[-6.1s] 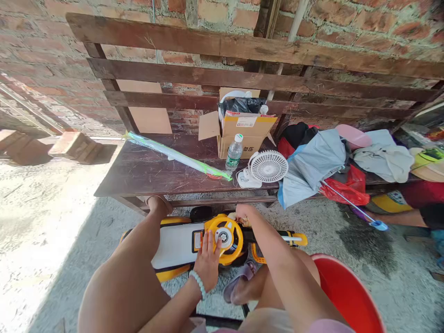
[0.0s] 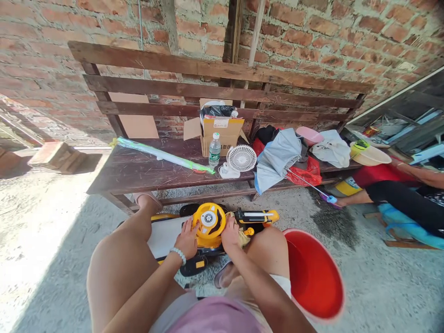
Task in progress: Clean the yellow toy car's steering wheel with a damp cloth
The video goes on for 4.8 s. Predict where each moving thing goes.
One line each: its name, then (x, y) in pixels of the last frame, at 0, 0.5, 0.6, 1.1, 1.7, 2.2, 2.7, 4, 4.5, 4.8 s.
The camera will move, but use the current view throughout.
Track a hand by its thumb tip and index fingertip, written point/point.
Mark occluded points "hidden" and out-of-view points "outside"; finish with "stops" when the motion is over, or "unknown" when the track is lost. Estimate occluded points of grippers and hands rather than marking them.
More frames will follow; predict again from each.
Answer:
yellow cleaning cloth: (243, 237) (242, 238) (242, 238) (225, 234) (224, 226) (267, 228) (255, 230) (271, 216) (246, 206) (242, 198)
right hand: (225, 229)/(222, 218) (228, 228)/(226, 223) (227, 227)/(225, 224) (236, 221)/(233, 223) (239, 208)/(236, 208) (265, 215)/(266, 214) (253, 231)/(245, 220) (256, 200)/(259, 201) (242, 201)/(239, 200) (243, 203)/(241, 199)

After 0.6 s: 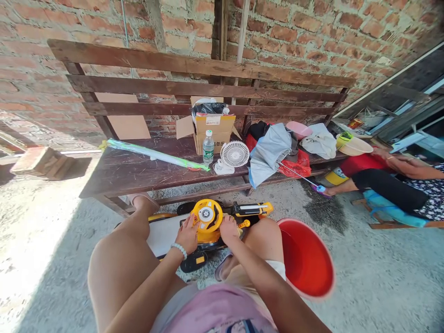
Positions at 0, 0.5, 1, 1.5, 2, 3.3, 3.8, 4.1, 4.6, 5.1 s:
yellow cleaning cloth: (239, 231) (223, 229) (222, 220) (262, 220) (251, 223) (265, 208) (242, 200) (238, 193) (245, 197) (252, 198)
right hand: (225, 222)/(222, 219) (233, 216)/(230, 217) (235, 203)/(232, 203) (259, 207)/(261, 206) (249, 224)/(242, 214) (251, 194)/(254, 195) (238, 196)/(235, 195) (239, 198)/(236, 195) (246, 200)/(246, 198) (256, 202)/(252, 196)

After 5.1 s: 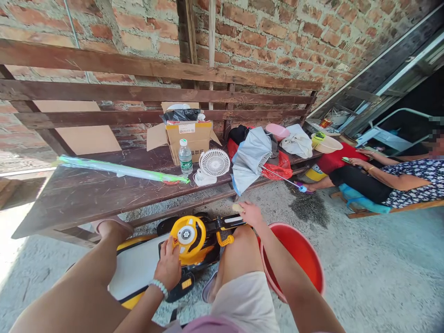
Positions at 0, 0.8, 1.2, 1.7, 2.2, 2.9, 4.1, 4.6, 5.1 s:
yellow cleaning cloth: (238, 208) (259, 219) (239, 205) (209, 218) (201, 262) (207, 253) (195, 286) (195, 265) (202, 227)
right hand: (242, 212)/(238, 206) (256, 209)/(257, 210) (235, 205)/(236, 205) (214, 232)/(209, 219) (206, 268)/(197, 254) (209, 267)/(204, 252) (204, 294)/(197, 291) (200, 270)/(193, 258) (205, 238)/(196, 228)

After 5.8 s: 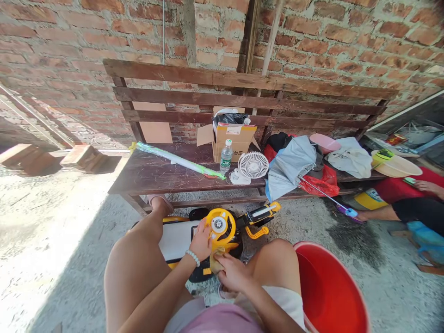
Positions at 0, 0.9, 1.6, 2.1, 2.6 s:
yellow cleaning cloth: (216, 262) (209, 238) (220, 222) (226, 223) (216, 222)
left hand: (210, 242)/(213, 229) (200, 227)/(207, 229) (212, 235)/(210, 235) stops
right hand: (222, 273)/(214, 256) (210, 256)/(204, 242) (222, 233)/(220, 219) (227, 231)/(225, 219) (217, 222)/(216, 214)

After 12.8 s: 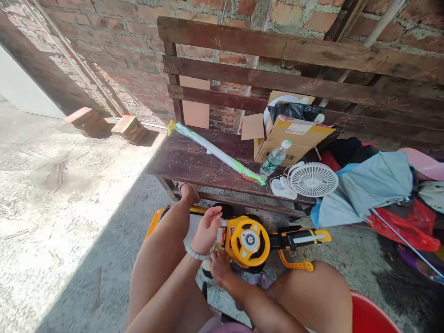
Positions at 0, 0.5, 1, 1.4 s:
yellow cleaning cloth: (217, 251) (247, 202) (271, 243) (224, 214)
yellow ride-on toy car: (227, 237) (230, 239) (228, 246) (224, 242)
left hand: (222, 215)/(220, 210) (229, 227)/(224, 219) (241, 248)/(237, 235) (238, 252)/(232, 236)
right hand: (213, 269)/(208, 264) (249, 213)/(248, 200) (266, 233)/(262, 236) (230, 224)/(225, 218)

